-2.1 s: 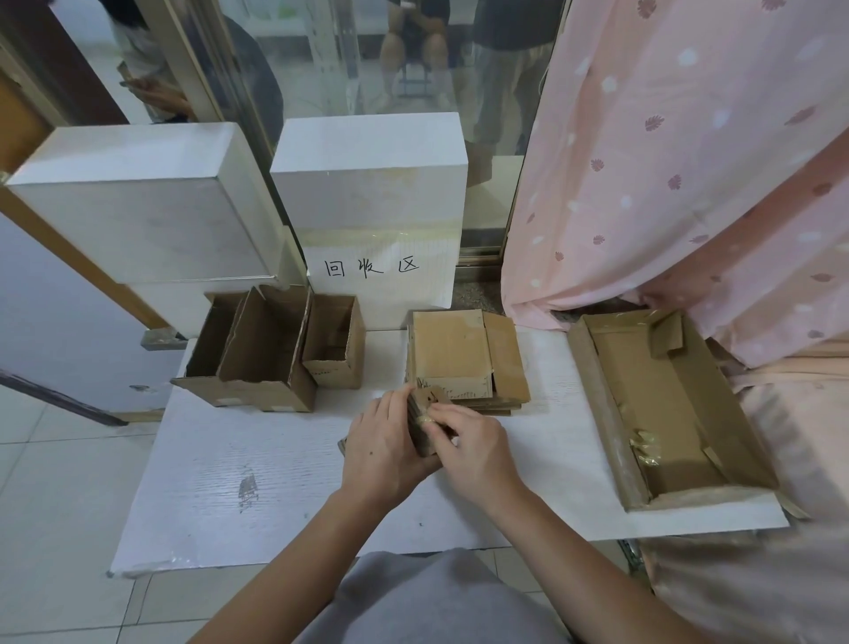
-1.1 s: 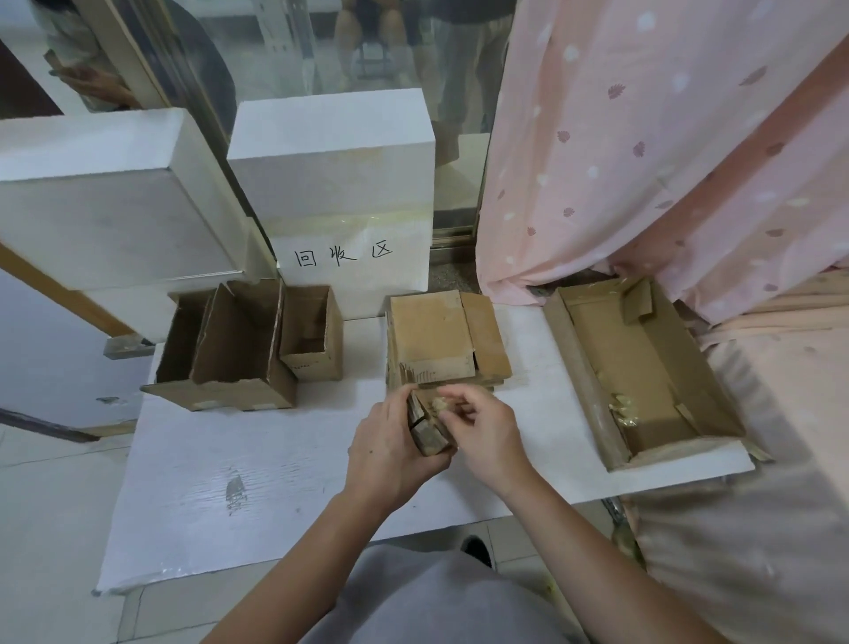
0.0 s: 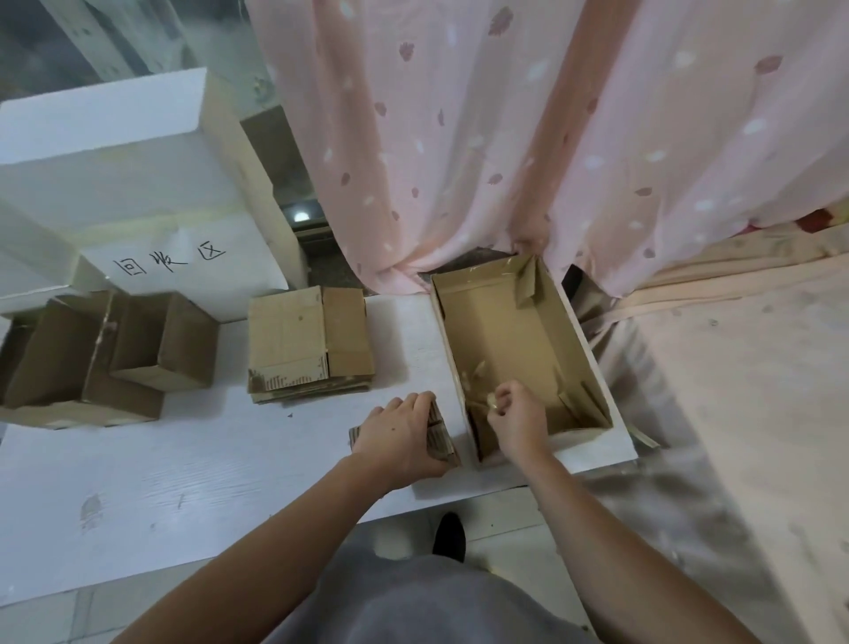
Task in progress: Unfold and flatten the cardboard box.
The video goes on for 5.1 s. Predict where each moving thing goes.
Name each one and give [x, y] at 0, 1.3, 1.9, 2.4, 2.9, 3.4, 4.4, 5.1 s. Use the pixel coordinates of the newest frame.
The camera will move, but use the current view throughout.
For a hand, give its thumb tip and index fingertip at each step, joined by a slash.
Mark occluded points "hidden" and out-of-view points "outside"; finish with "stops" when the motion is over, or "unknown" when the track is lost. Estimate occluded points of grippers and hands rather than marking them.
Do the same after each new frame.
small brown cardboard box with torn flaps: [422, 436] [422, 437] [424, 440] [418, 425] [342, 432] [294, 452] [274, 437] [284, 420]
left hand: [454, 459]/[433, 402] [456, 455]/[428, 400] [456, 460]/[430, 405] [447, 450]/[413, 382] [312, 422]/[297, 404] [279, 480]/[262, 426] [267, 461]/[247, 412] [270, 450]/[245, 392]
right hand: [491, 413]/[494, 397] [501, 414]/[492, 401] [521, 424]/[508, 410] [446, 451]/[414, 373] [381, 456]/[359, 388] [311, 471]/[320, 412] [281, 464]/[311, 389] [312, 434]/[320, 371]

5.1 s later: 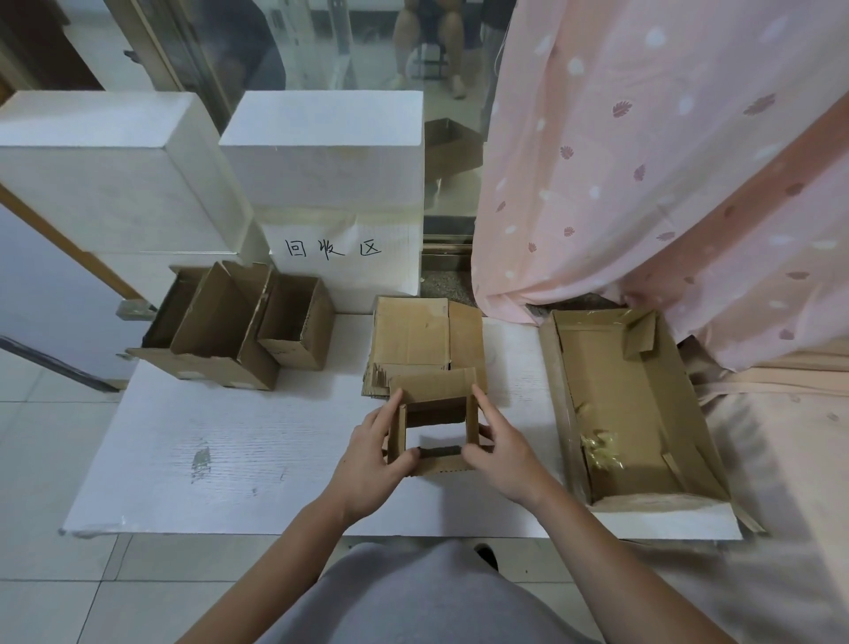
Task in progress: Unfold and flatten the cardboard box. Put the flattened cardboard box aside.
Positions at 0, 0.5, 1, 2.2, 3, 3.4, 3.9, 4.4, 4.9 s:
small brown cardboard box with torn flaps: [434, 421] [444, 422] [444, 427] [431, 420] [417, 401] [428, 338] [425, 350] stops
left hand: [417, 447]/[402, 387] [434, 473]/[402, 387] [431, 461]/[404, 394] [386, 392]/[377, 356] [393, 408]/[361, 348] [408, 344]/[381, 289] [411, 356]/[391, 318] [425, 370]/[411, 323] [426, 370]/[412, 322]
right hand: [460, 441]/[473, 382] [485, 420]/[485, 379] [496, 412]/[483, 395] [459, 437]/[487, 381] [437, 435]/[454, 362] [446, 366]/[464, 310] [446, 373]/[458, 328] [449, 363]/[443, 334] [459, 368]/[444, 335]

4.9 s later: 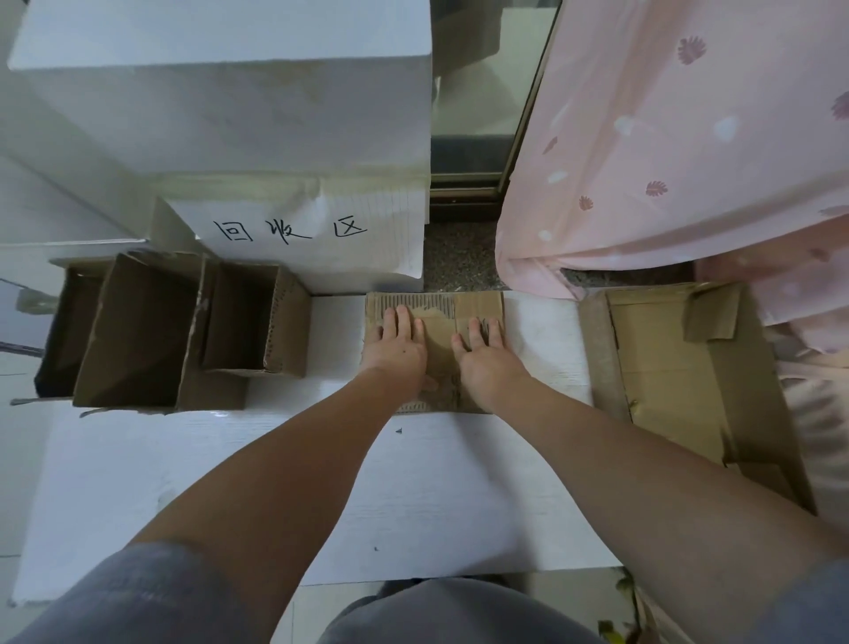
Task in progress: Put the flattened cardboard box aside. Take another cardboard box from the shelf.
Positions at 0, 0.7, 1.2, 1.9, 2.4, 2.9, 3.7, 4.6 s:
small brown cardboard box with torn flaps: [434, 349] [433, 349] [405, 358] stops
narrow taped cardboard box: [69, 332] [69, 332] [69, 332] [69, 332] [69, 332] [68, 323] [94, 317] [90, 338]
left hand: [437, 377]/[415, 311] [414, 398]/[405, 344] [277, 390]/[261, 326] outside outside outside outside/[16, 333] outside/[29, 370]
right hand: [480, 371]/[458, 325] [476, 373]/[462, 332] [341, 377]/[335, 313] [23, 470]/[8, 398] outside outside outside/[63, 340] outside/[49, 362]

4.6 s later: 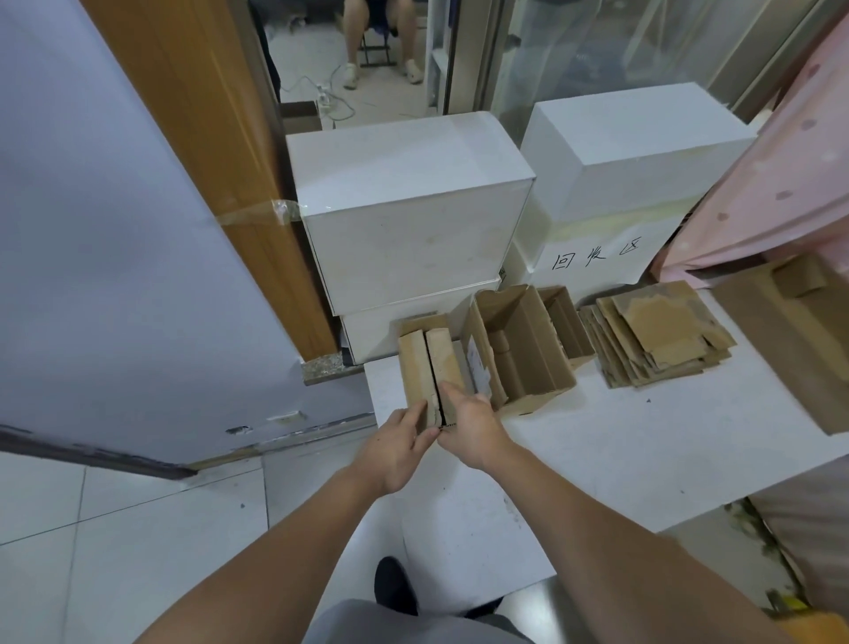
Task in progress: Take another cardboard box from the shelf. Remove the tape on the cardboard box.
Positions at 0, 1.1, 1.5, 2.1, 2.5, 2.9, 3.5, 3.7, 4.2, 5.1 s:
narrow taped cardboard box: [431, 372] [432, 393] [436, 377] [649, 444] [800, 514] [844, 409] [828, 314] [835, 314] [811, 321] [810, 336]
left hand: [435, 426]/[423, 396] [432, 429]/[396, 365] [440, 409]/[395, 340] [696, 520]/[682, 437] outside outside outside outside outside outside
right hand: [434, 430]/[444, 383] [436, 410]/[476, 354] [435, 407]/[465, 349] [713, 514]/[746, 447] outside outside outside outside outside outside

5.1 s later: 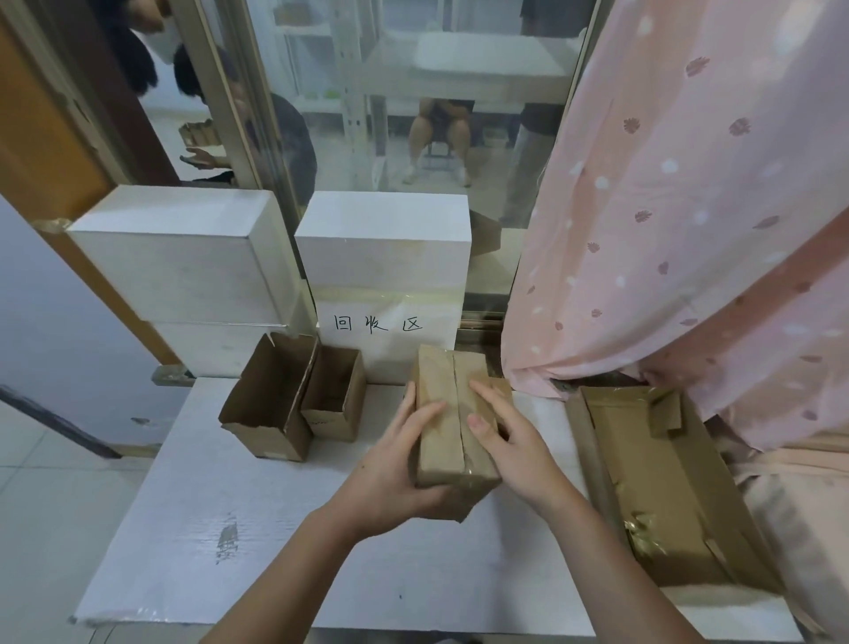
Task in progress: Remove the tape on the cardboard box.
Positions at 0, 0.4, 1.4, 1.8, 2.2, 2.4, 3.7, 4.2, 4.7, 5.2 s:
narrow taped cardboard box: [455, 428] [440, 450] [447, 466] [449, 474] [446, 480] [443, 482] [427, 463] [428, 464] [425, 462] [432, 464]
left hand: [460, 489]/[448, 399] [451, 441]/[402, 358] [456, 465]/[433, 400] [461, 469]/[442, 400] [457, 473]/[435, 404] [462, 472]/[442, 407] [453, 497]/[406, 409] [445, 507]/[404, 414] [444, 497]/[406, 410] [452, 499]/[413, 430]
right hand: [463, 415]/[467, 378] [453, 428]/[471, 366] [457, 442]/[459, 416] [457, 447]/[473, 433] [458, 439]/[466, 436] [433, 460]/[470, 442] [434, 446]/[426, 438] [433, 442]/[418, 422] [428, 461]/[411, 432] [416, 461]/[409, 467]

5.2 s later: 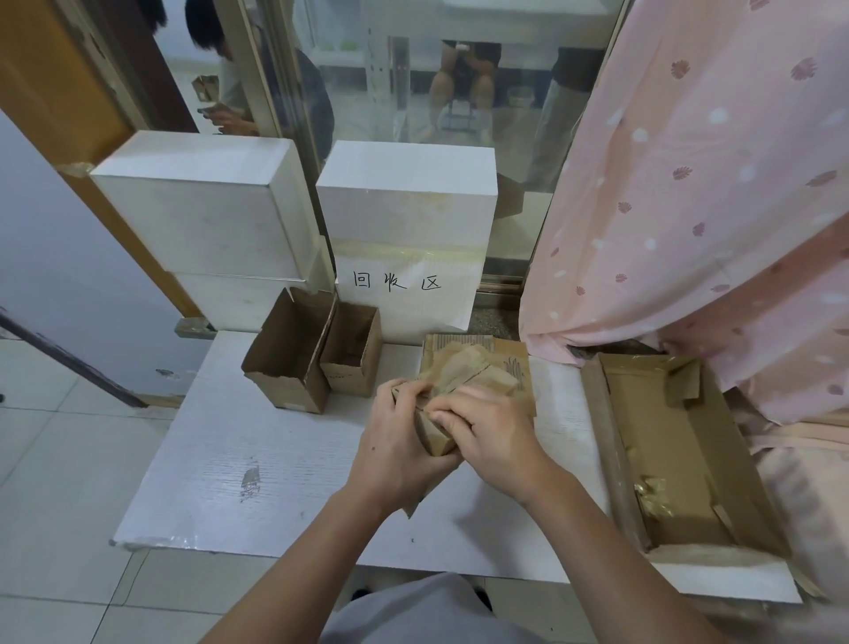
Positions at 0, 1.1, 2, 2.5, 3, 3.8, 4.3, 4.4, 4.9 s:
narrow taped cardboard box: [451, 414] [443, 416] [434, 413] [427, 391] [424, 395] [423, 378] [428, 402] [427, 405] [432, 394]
left hand: [469, 448]/[432, 382] [457, 464]/[420, 386] [438, 468]/[406, 386] [428, 445]/[392, 369] [432, 451]/[397, 373] [431, 435]/[391, 357] [421, 439]/[386, 358] [420, 443]/[383, 363] [412, 443]/[389, 365]
right hand: [436, 409]/[429, 415] [424, 421]/[411, 406] [422, 405]/[420, 397] [404, 395]/[416, 383] [455, 381]/[460, 387] [460, 353]/[467, 364] [425, 388]/[436, 390] [417, 395]/[419, 394] [469, 372]/[472, 378]

